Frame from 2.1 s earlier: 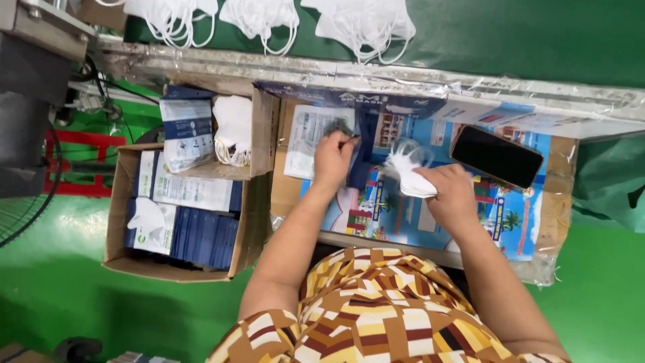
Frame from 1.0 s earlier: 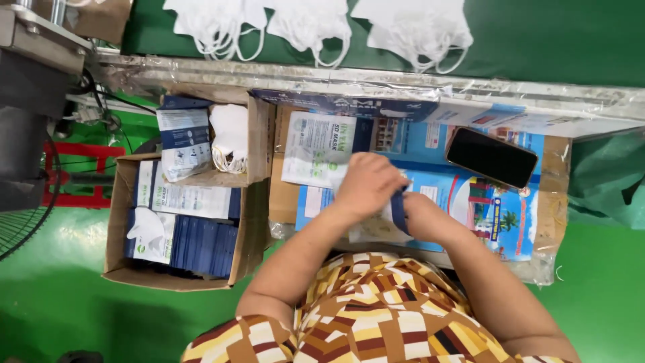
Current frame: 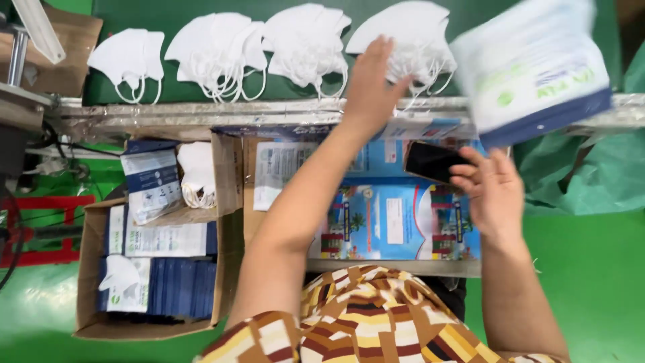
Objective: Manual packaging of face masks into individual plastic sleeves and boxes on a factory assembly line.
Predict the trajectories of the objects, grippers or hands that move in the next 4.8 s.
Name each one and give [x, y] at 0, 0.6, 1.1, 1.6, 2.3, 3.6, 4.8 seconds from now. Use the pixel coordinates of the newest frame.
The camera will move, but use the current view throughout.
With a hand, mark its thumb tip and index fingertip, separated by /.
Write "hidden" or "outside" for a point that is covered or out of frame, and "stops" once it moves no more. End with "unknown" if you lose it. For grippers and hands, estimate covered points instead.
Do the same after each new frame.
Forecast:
stack of white masks: [405, 42] [407, 139] [367, 183] [491, 245] [358, 212] hidden hidden
stack of white masks: [306, 42] [306, 42] [306, 42] [306, 42] [306, 42] [306, 42] [383, 175]
white and navy mask pouch: [534, 71] [526, 60] stops
white and navy mask pouch: [282, 171] [282, 171] [282, 171] [285, 171] [295, 175] [337, 226] [486, 37]
left hand: [410, 77]/[392, 40] [377, 157]/[383, 134] [355, 203]/[348, 149] [325, 179]/[323, 161] [328, 178]/[325, 178] [350, 195]/[350, 191] [358, 190]/[350, 149]
right hand: [474, 163]/[471, 160] [421, 174]/[413, 154] [368, 202]/[376, 176] [437, 187]/[421, 186] [364, 212]/[364, 186] [365, 200]/[362, 188] [394, 184]/[403, 160]

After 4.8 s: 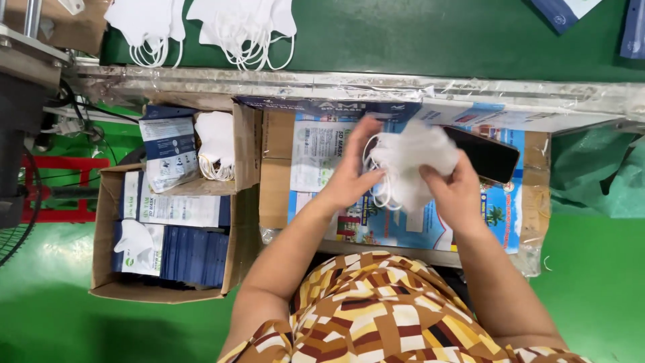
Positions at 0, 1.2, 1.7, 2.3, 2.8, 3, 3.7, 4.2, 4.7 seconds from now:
stack of white masks: [413, 164] [396, 189] [404, 182] hidden hidden hidden hidden hidden hidden
stack of white masks: [244, 22] [244, 22] [244, 22] [244, 22] [244, 22] [244, 22] [287, 37] [394, 187] [423, 190]
white and navy mask pouch: [324, 155] [329, 153] [351, 162] [361, 201] [365, 211] [365, 206] hidden hidden hidden
white and navy mask pouch: hidden hidden hidden [365, 155] [365, 155] [365, 155] [365, 155] [365, 155] [334, 168]
left hand: [385, 178]/[382, 133] [362, 158]/[357, 150] [378, 184]/[372, 180] [376, 177]/[372, 169] [381, 192]/[380, 186] [359, 170]/[359, 165] [279, 55]/[279, 40] [373, 207]/[379, 150] [371, 195]/[375, 170]
right hand: [422, 175]/[435, 150] [405, 201]/[399, 187] [393, 179]/[394, 174] [388, 215]/[385, 198] [391, 196]/[389, 186] [410, 198]/[408, 193] [394, 182]/[398, 153] [404, 203]/[415, 170] [437, 206]/[432, 194]

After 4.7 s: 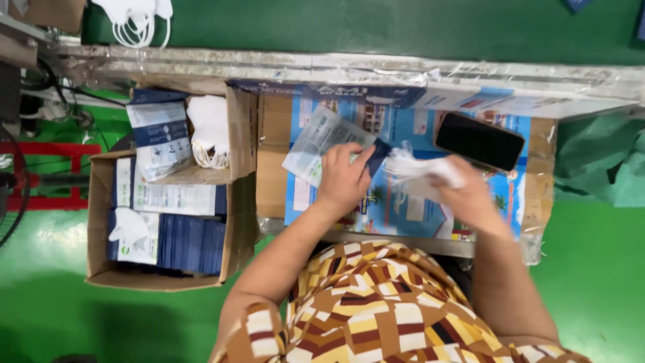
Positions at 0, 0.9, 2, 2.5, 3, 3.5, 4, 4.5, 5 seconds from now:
stack of white masks: [423, 171] [401, 172] hidden hidden hidden hidden hidden hidden hidden
white and navy mask pouch: [331, 149] [335, 144] [341, 221] [313, 243] [289, 229] outside outside stops
green woven sack: [601, 161] [601, 161] [601, 161] [601, 161] [601, 161] [601, 161] outside outside [616, 149]
left hand: [369, 177]/[374, 150] [366, 166]/[361, 163] [379, 176]/[377, 174] [365, 195]/[362, 182] [330, 198]/[329, 194] [350, 185]/[350, 160] [345, 165]/[346, 140] [334, 165]/[335, 142] [321, 169]/[321, 146]
right hand: [438, 187]/[432, 175] [398, 180]/[401, 167] [403, 203]/[393, 192] [379, 189]/[378, 178] [392, 195]/[395, 193] outside/[634, 83] [604, 187]/outside [584, 192]/outside [454, 161]/[480, 142]

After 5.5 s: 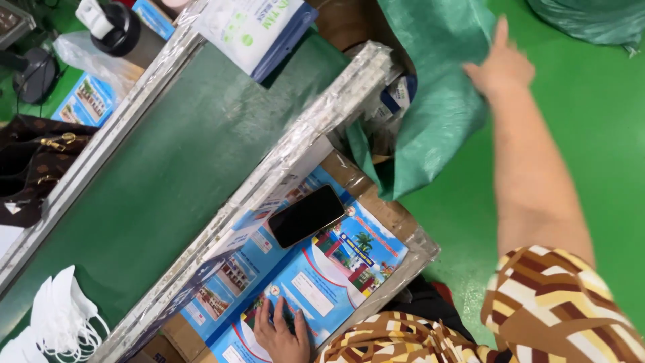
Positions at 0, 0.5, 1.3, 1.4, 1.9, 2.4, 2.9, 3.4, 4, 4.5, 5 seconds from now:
green woven sack: [441, 86] [446, 83] [454, 78] [430, 73] [438, 52] [463, 18] [406, 27] [442, 25] [443, 13] [423, 34] hidden
left hand: [298, 313]/[279, 300] [306, 314]/[287, 300] [331, 282]/[322, 266] [329, 283]/[322, 268] [315, 295]/[307, 283] [314, 300]/[305, 288] [314, 298]/[307, 287] [330, 300]/[325, 288] [331, 301]/[326, 289] [319, 313]/[312, 301] outside

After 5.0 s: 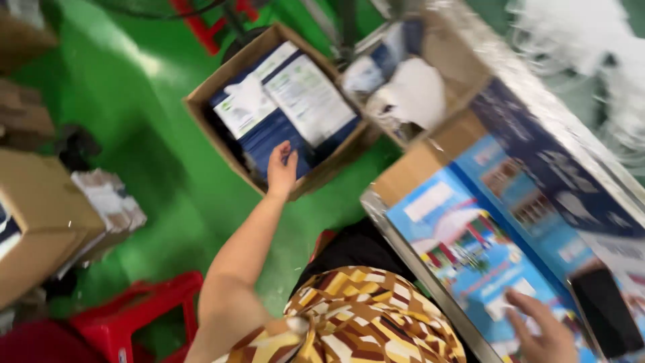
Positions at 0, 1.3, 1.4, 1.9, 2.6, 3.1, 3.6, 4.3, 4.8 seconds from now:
stack of white and navy pouches: [310, 101] [272, 116] [277, 137] [447, 258] [470, 288] [454, 242] [455, 233] [467, 217] [494, 215]
left hand: [298, 154]/[292, 144] [264, 139]/[265, 128] [261, 166]/[264, 155] [407, 246]/[419, 237] [442, 260]/[448, 261] [429, 222]/[436, 220] [465, 219]/[479, 213] [449, 260]/[474, 249] [442, 224]/[447, 224]
right hand: [512, 316]/[516, 296] [422, 277]/[421, 265] [413, 278]/[411, 265] [418, 292]/[460, 276] [451, 307]/[460, 295] [426, 309]/[433, 307] [450, 352]/[452, 346] [453, 318]/[456, 309] [464, 296]/[475, 277]

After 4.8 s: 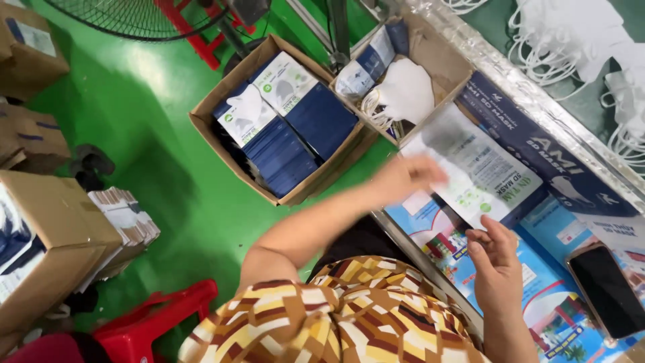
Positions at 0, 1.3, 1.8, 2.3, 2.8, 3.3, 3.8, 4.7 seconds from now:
stack of white masks: [630, 106] [627, 257] [567, 255] [584, 271] [582, 274] [580, 274] [578, 269] [567, 274]
white and navy mask pouch: hidden [488, 159] [488, 159] [458, 157] [464, 158] [501, 181] [500, 178] [509, 224]
left hand: [437, 179]/[442, 179] [533, 229]/[554, 203] [499, 241]/[557, 232] [477, 209]/[477, 196] [486, 212]/[485, 199] [489, 221]/[501, 211] [496, 215]/[505, 207] [515, 243]/[514, 232]
right hand: [471, 245]/[478, 224] [576, 261]/[589, 240] [492, 248]/[521, 235] [549, 288]/[554, 276] [532, 276]/[550, 256] [526, 277]/[546, 255] [522, 273]/[538, 250] [492, 250]/[489, 238]

